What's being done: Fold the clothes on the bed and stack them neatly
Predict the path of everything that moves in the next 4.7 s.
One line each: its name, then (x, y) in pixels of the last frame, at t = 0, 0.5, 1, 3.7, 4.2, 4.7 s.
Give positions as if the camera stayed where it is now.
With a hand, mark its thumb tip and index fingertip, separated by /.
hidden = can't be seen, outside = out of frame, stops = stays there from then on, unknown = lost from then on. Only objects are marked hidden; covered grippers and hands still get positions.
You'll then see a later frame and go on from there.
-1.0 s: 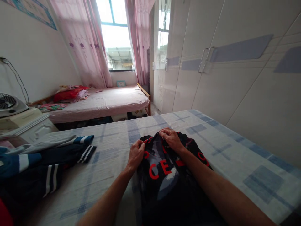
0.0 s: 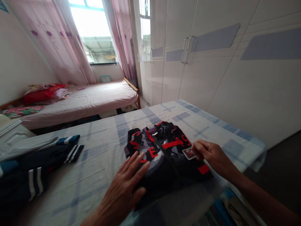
black camouflage jacket with red letters: (166, 157) (165, 159) (166, 151) (164, 147) stops
teal varsity jacket with grey sleeves: (21, 156) (21, 156) (21, 156) (21, 156) hidden outside
left hand: (145, 184)/(148, 161) (139, 198)/(147, 193) (135, 193)/(140, 181) outside/(162, 204) unknown
right hand: (192, 141)/(192, 150) (185, 190)/(179, 185) (177, 150)/(177, 149) (178, 146)/(174, 141) (159, 147)/(156, 143) (160, 147)/(156, 143)

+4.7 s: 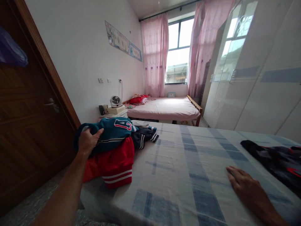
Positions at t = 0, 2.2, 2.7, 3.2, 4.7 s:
teal varsity jacket with grey sleeves: (108, 132) (176, 205) (169, 201) (195, 157) hidden
right hand: (231, 175)/(224, 170) (220, 203)/(220, 181) (245, 193)/(239, 190) outside (241, 156)/(236, 160)

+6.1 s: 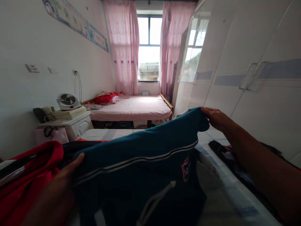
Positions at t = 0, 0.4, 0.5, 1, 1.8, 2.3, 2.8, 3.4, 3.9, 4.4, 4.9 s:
teal varsity jacket with grey sleeves: (143, 173) (161, 120) (162, 145) (167, 175) (168, 182) (171, 179) (168, 177) (176, 181) (170, 181) (171, 183) (171, 185)
right hand: (199, 107)/(198, 111) (246, 101)/(240, 108) (246, 135)/(243, 140) (239, 180)/(237, 183) (239, 185)/(234, 178) (208, 193)/(202, 174) (211, 188)/(205, 183) (212, 189)/(206, 184) (215, 186)/(211, 177) (217, 184)/(213, 182) (225, 194)/(221, 193)

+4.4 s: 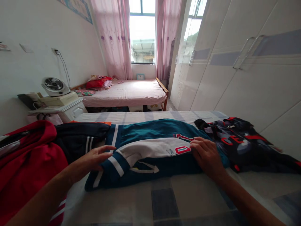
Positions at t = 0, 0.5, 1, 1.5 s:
teal varsity jacket with grey sleeves: (155, 151) (156, 152) (160, 149) (151, 155)
left hand: (114, 152)/(116, 147) (104, 159)/(111, 150) (120, 170)/(124, 156) (123, 127)/(125, 123)
right hand: (192, 148)/(189, 147) (197, 155)/(194, 155) (180, 161)/(175, 149) (172, 119)/(172, 118)

